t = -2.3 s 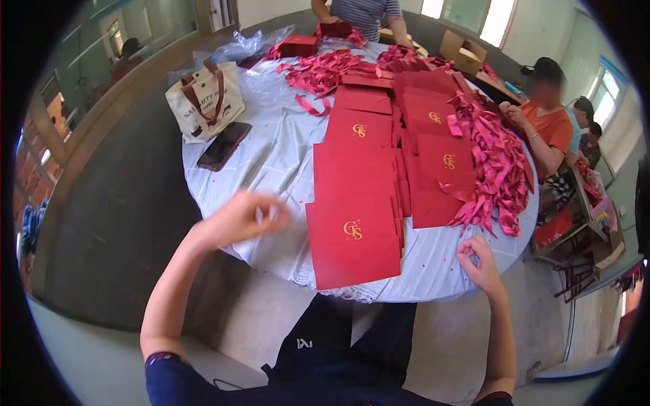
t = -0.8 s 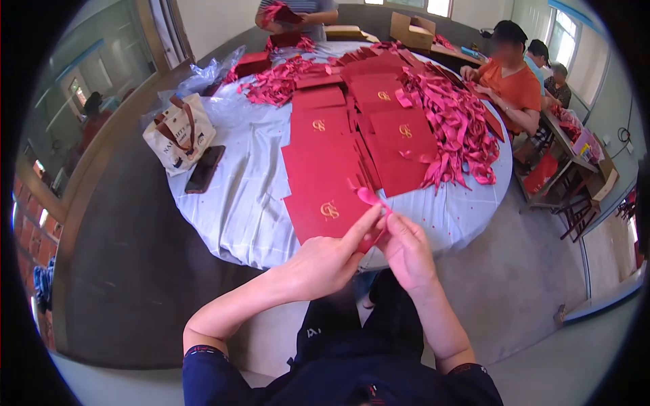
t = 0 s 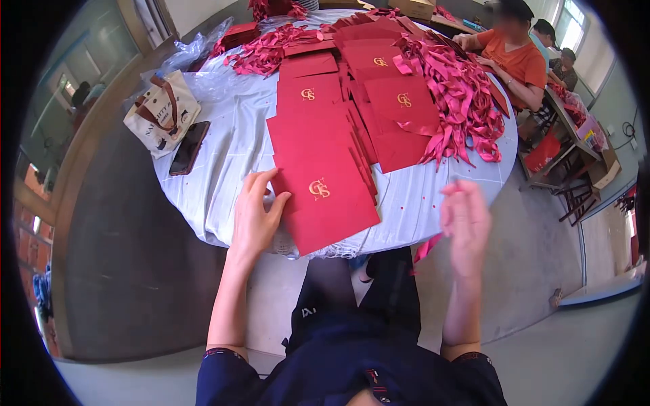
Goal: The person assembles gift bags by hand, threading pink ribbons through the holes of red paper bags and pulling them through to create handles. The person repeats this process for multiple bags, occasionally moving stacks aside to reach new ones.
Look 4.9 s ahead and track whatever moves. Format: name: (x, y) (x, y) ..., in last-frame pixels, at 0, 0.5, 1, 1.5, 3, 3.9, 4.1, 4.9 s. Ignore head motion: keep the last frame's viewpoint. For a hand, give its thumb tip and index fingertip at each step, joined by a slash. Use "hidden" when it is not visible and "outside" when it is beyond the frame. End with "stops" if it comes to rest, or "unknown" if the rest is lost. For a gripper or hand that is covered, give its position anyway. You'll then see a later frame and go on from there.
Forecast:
red paper gift bag: (325, 199) (345, 200) (372, 171) (363, 177) (363, 169) (394, 155) (404, 149) (398, 184)
pink satin ribbon: (429, 246) (398, 190) (400, 155) (430, 200) (356, 153) (400, 243) (423, 248) (413, 199)
left hand: (279, 195)/(269, 167) (303, 178)/(301, 159) (338, 159)/(347, 148) (323, 183)/(332, 167) (336, 148)/(338, 138) (369, 156)/(381, 148) (377, 159)/(389, 149) (382, 164)/(384, 155)
right hand: (463, 190)/(451, 188) (401, 196)/(401, 192) (410, 159)/(409, 150) (401, 128)/(391, 125) (359, 159)/(363, 161) (384, 158)/(383, 168) (392, 157)/(394, 161) (398, 151)/(399, 156)

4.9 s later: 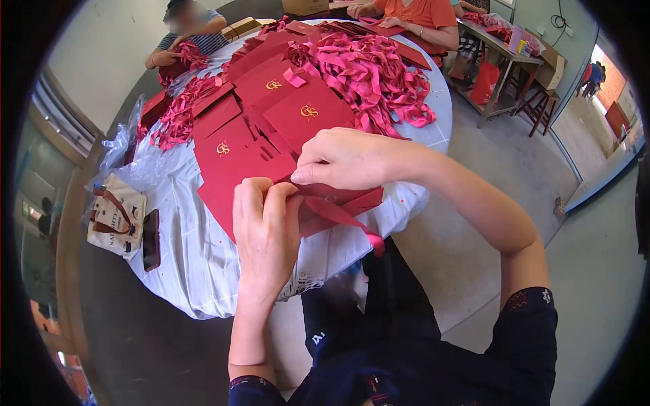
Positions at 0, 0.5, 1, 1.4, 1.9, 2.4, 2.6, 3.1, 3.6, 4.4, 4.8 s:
red paper gift bag: (330, 201) (334, 200) (332, 194) (329, 190) (325, 178) (328, 181) (334, 181) (341, 178) (347, 177) (330, 188) (333, 190)
pink satin ribbon: (340, 216) (342, 221) (308, 199) (287, 172) (305, 196) (324, 213) (336, 209) (362, 203) (371, 220) (341, 210) (358, 219)
left hand: (293, 200)/(288, 192) (300, 201)/(292, 195) (309, 200)/(295, 195) (308, 201)/(292, 195) (293, 186)/(282, 183) (283, 186)/(277, 176) (287, 183)/(285, 168) (294, 180)/(301, 158) (320, 184)/(332, 161) (322, 161)/(326, 149) (335, 174)/(335, 161)
right hand: (302, 180)/(310, 181) (306, 182)/(307, 181) (268, 121)/(272, 125) (252, 104)/(258, 110) (320, 216)/(324, 208) (374, 248)/(370, 245) (392, 246)/(388, 242) (419, 227)/(417, 212) (439, 210)/(422, 205) (355, 173)/(358, 166) (356, 173)/(359, 173)

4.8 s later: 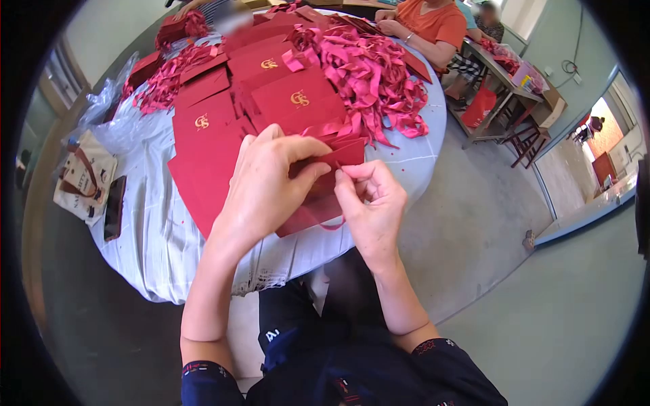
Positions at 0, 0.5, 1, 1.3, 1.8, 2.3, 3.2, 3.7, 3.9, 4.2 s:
red paper gift bag: (313, 188) (352, 180) (359, 189) (357, 190) (355, 188) (349, 180) (365, 190) (348, 210) (339, 223) (335, 224)
pink satin ribbon: (333, 223) (347, 223) (366, 221) (367, 214) (363, 209) (351, 130) (358, 131) (352, 136) (337, 137) (337, 136)
left hand: (318, 171)/(320, 156) (353, 179)/(362, 161) (353, 187)/(361, 174) (348, 187)/(353, 178) (343, 183)/(349, 177) (339, 175)/(344, 170) (356, 184)/(349, 187) (320, 185)/(314, 185) (317, 189)/(313, 187) (302, 204)/(314, 179)
right hand: (339, 174)/(343, 174) (365, 176)/(375, 172) (362, 179)/(370, 171) (366, 183)/(363, 182) (351, 177)/(344, 175) (354, 93)/(341, 98) (354, 135)/(341, 160) (338, 165)/(328, 171) (326, 157)/(321, 165) (330, 151)/(325, 162)

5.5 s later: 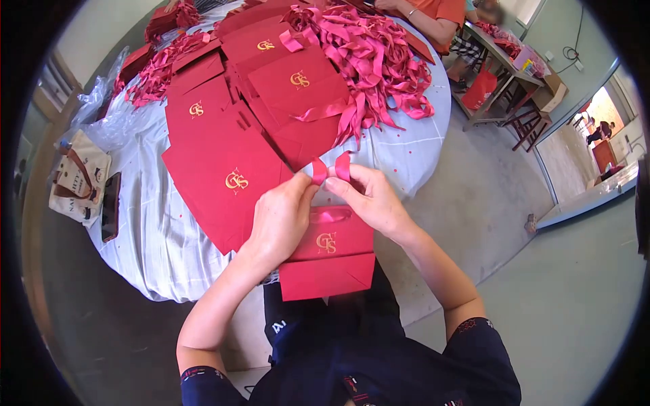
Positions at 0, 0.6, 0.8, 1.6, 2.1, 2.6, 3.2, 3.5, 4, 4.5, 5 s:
red paper gift bag: (326, 252) (339, 260) (341, 258) (291, 192) (294, 215) (331, 181) (337, 180) (343, 183) (344, 210) (346, 193) (345, 192)
pink satin ribbon: (330, 171) (342, 179) (337, 187) (284, 158) (234, 132) (264, 116) (333, 136) (338, 150) (346, 201) (331, 172) (324, 169)
left hand: (313, 189)/(308, 187) (325, 201)/(317, 192) (331, 202)/(318, 175) (260, 149)/(281, 144) (257, 152)/(284, 137) (278, 150)/(280, 128) (290, 158)/(292, 145) (306, 189)/(306, 176) (298, 251)/(306, 220) (306, 217)/(312, 191) (287, 217)/(293, 194)
right hand: (328, 182)/(323, 177) (333, 147)/(315, 159) (336, 149)/(322, 161) (357, 155)/(317, 167) (324, 175)/(306, 164) (355, 144)/(347, 132) (364, 175)/(362, 153) (362, 181)/(361, 166) (374, 208)/(370, 199) (366, 195)/(366, 184) (375, 139)/(362, 131)

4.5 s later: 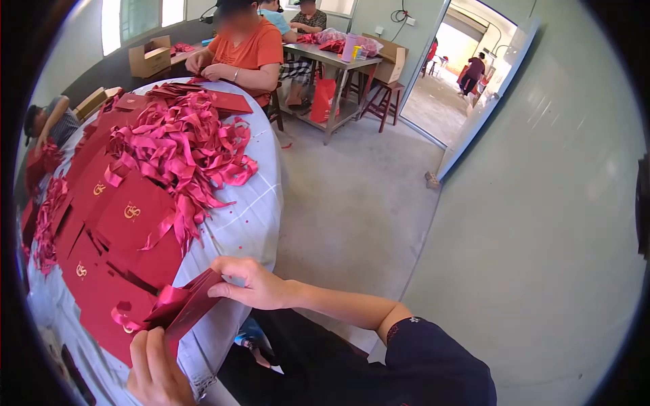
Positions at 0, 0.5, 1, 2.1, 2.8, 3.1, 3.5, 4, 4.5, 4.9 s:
red paper gift bag: (188, 307) (187, 307) (164, 310) (156, 302) (155, 305) (156, 306) (157, 303) (151, 294) (159, 285) (156, 291)
pink satin ribbon: (168, 297) (162, 298) (156, 290) (127, 257) (125, 259) (127, 259) (128, 259) (132, 259) (144, 258) (139, 257)
pink satin ribbon: (160, 231) (160, 231) (152, 243) (152, 295) (165, 289) (161, 292) (158, 298) (173, 303) (174, 307) (161, 294)
left hand: (167, 344)/(157, 325) (160, 347)/(155, 328) (164, 344)/(157, 342) (123, 302)/(125, 289) (117, 302)/(125, 288) (119, 303)/(127, 289) (129, 306)/(131, 289) (141, 316)/(133, 296) (153, 320)/(143, 295) (148, 315)/(133, 296)
right hand: (211, 294)/(207, 285) (192, 244)/(182, 240) (153, 236)/(148, 221) (154, 298)/(146, 292) (148, 293)/(144, 286) (146, 294)/(143, 287) (144, 301)/(142, 296) (157, 301)/(158, 300) (153, 303)/(157, 299) (156, 291)/(147, 280)

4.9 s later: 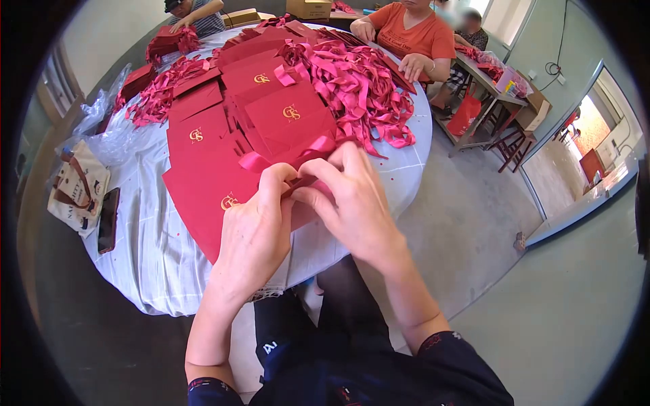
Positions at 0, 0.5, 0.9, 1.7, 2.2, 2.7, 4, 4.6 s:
red paper gift bag: (315, 183) (319, 192) (322, 192) (318, 186) (305, 169) (305, 176) (318, 182) (323, 187)
pink satin ribbon: (320, 145) (254, 163) (259, 164) (260, 162) (303, 134) (296, 128) (308, 128) (317, 135)
pink satin ribbon: (317, 188) (331, 215) (323, 208) (246, 128) (304, 179) (313, 194) (320, 205) (330, 199)
left hand: (285, 199)/(288, 174) (292, 197)/(288, 180) (302, 202)/(294, 182) (309, 198)/(300, 185) (287, 177)/(286, 148) (276, 161)/(274, 146) (303, 152)/(302, 146) (313, 161)/(321, 147)
right hand: (313, 183)/(314, 168) (292, 180)/(300, 176) (287, 156)/(291, 158) (219, 73)/(220, 76) (304, 183)/(312, 168) (337, 218)/(334, 217) (353, 180)/(341, 173) (338, 175)/(330, 185)

